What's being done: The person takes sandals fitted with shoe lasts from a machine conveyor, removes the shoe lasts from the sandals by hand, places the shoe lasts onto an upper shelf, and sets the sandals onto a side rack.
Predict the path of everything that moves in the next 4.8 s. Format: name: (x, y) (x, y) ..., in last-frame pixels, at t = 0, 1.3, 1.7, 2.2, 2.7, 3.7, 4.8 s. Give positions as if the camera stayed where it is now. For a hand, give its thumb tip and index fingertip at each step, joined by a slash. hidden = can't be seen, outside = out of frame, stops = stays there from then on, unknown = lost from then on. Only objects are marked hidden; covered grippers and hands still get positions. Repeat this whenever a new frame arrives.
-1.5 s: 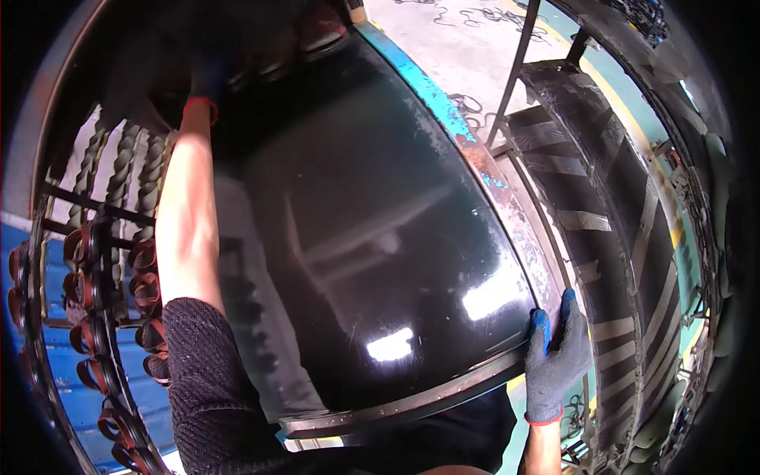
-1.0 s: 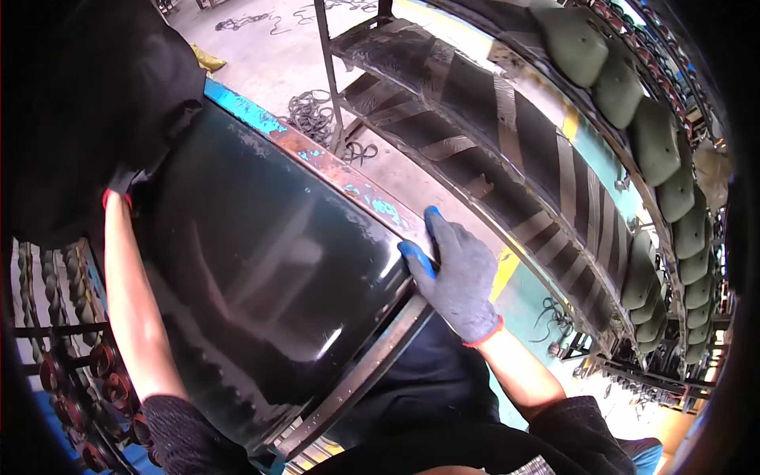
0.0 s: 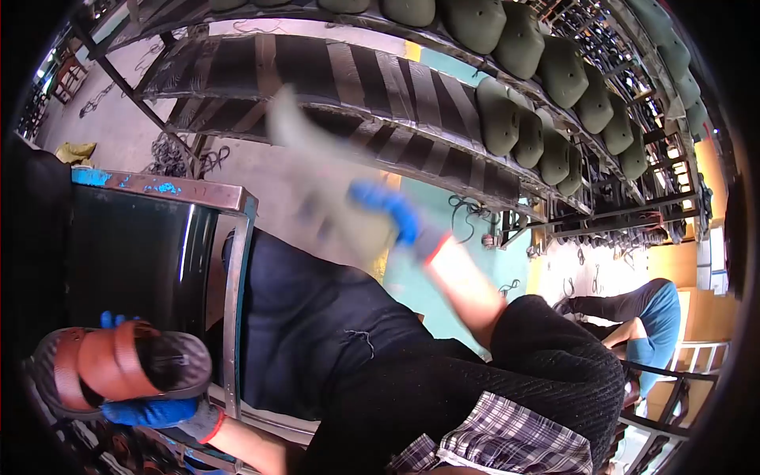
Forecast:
brown leather sandal: (119, 368) outside outside stops
green shoe last: (330, 184) hidden (455, 100) stops
brown leather sandal: hidden hidden hidden (57, 198) (67, 249) (133, 362) outside
green shoe last: hidden hidden hidden (57, 192) (65, 241) (360, 93) hidden
left hand: (137, 376)/(119, 332) outside (95, 366)/(86, 358) unknown
right hand: (355, 196)/(330, 187) (188, 399)/(167, 384) (189, 201)/(189, 172) (190, 202)/(193, 169) (190, 209)/(201, 172) (371, 111)/(372, 84) (252, 463)/(225, 460)

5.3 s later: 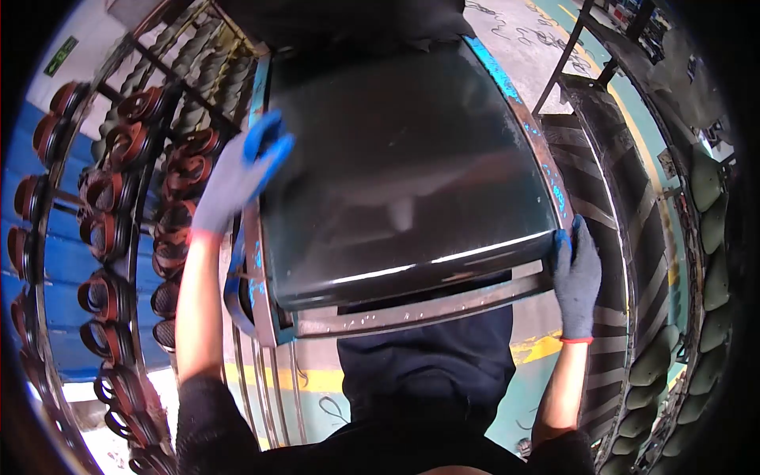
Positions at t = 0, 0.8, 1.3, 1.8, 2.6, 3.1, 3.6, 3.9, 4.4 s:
brown leather sandal: hidden hidden (355, 201) (434, 222) (350, 324) (199, 402) hidden hidden hidden
green shoe last: hidden hidden (380, 211) (647, 306) hidden hidden (656, 286) stops
left hand: (281, 140)/(267, 119) (375, 39)/(363, 28) (287, 219)/(302, 178) (425, 256)/(403, 201) (336, 368)/(301, 329) (209, 421)/(209, 428) (276, 72)/(264, 64) (293, 34)/(284, 22) (335, 181)/(335, 121)
right hand: (567, 236)/(586, 217) (558, 229)/(583, 215) (429, 318)/(477, 208) (656, 322)/(662, 299) (367, 383)/(377, 319) (375, 378)/(359, 349) (564, 235)/(583, 218) (559, 234)/(583, 215) (506, 230)/(545, 186)

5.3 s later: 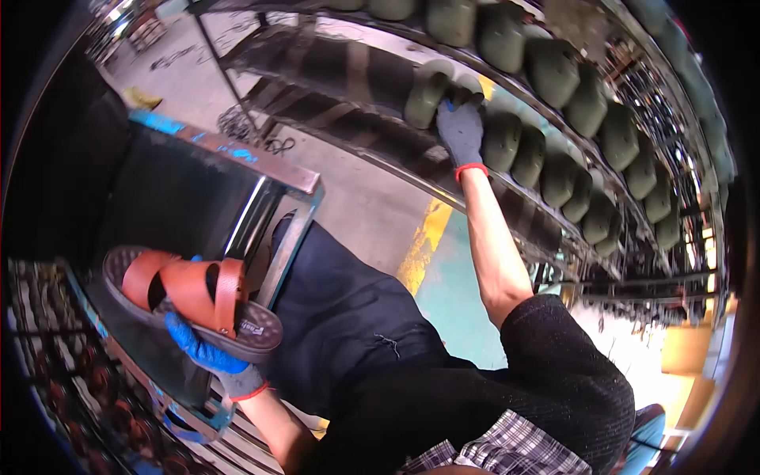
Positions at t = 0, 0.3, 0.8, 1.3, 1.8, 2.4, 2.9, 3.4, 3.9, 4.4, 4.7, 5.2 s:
brown leather sandal: (192, 302) (209, 297) (189, 437) outside outside stops
green shoe last: (465, 95) hidden hidden hidden (455, 113) stops
brown leather sandal: hidden hidden hidden hidden hidden hidden hidden (107, 209) (163, 339) (147, 374) (111, 302) (163, 303)
green shoe last: hidden hidden hidden hidden hidden hidden hidden (113, 215) (149, 302) (156, 368) (288, 272) (385, 77)
left hand: (167, 314)/(184, 270) (233, 318)/(216, 293) (230, 461)/(202, 455) outside outside (86, 231)/(70, 235) (75, 172)/(71, 179) (102, 223)/(103, 215) (148, 324)/(135, 310) (178, 384)/(150, 361) (90, 324)/(93, 282) (142, 298)/(160, 256)
right hand: (443, 102)/(468, 97) (360, 215)/(385, 175) (235, 449)/(192, 425) (253, 454)/(234, 450) (222, 335)/(206, 321) (259, 174)/(262, 143) (262, 177)/(269, 146) (262, 174)/(274, 144) (176, 342)/(160, 290) (215, 394)/(158, 329) (320, 259)/(270, 258) (330, 123)/(358, 78)

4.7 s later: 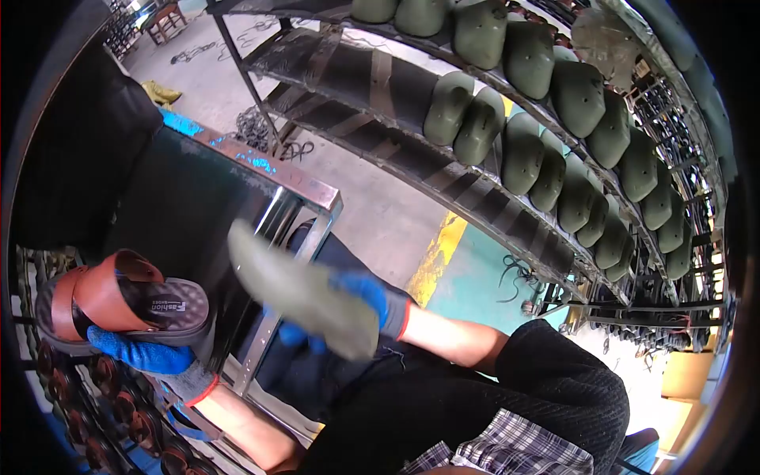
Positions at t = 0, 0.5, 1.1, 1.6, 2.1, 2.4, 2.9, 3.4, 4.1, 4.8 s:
brown leather sandal: (122, 306) (178, 312) (219, 312) outside hidden hidden hidden hidden hidden hidden
green shoe last: (303, 292) (407, 91) stops
brown leather sandal: hidden hidden hidden hidden hidden hidden (122, 133) (115, 182) (127, 316) (153, 311)
green shoe last: hidden hidden hidden hidden hidden hidden (128, 128) (140, 185) (218, 336) (382, 76)
left hand: (100, 328)/(103, 284) (154, 306)/(174, 264) (261, 395)/(160, 403) outside outside (167, 355)/(142, 326) (93, 127)/(89, 128) (152, 116)/(150, 114) (155, 285)/(155, 272) (148, 326)/(139, 299)
right hand: (336, 285)/(285, 276) (351, 139)/(383, 94) (260, 367)/(238, 354) outside (265, 384)/(244, 372) (285, 199)/(284, 166) (280, 190)/(290, 155) (284, 192)/(296, 159) (264, 360)/(226, 285) (310, 111)/(328, 73)

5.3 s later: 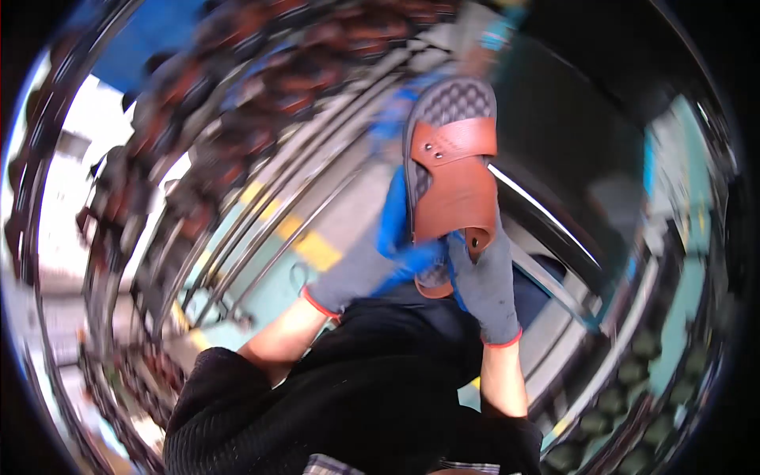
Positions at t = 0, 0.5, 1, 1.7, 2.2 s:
brown leather sandal: (451, 184) (173, 244) (274, 173) hidden hidden
left hand: (420, 226)/(402, 168) (168, 251)/(168, 248) (466, 149)/(485, 112) (601, 46)/(602, 31) (581, 119)/(592, 97)
right hand: (449, 242)/(483, 186) (351, 286)/(339, 252) (619, 291)/(638, 292) (619, 286)/(634, 293) (617, 228)/(652, 233)

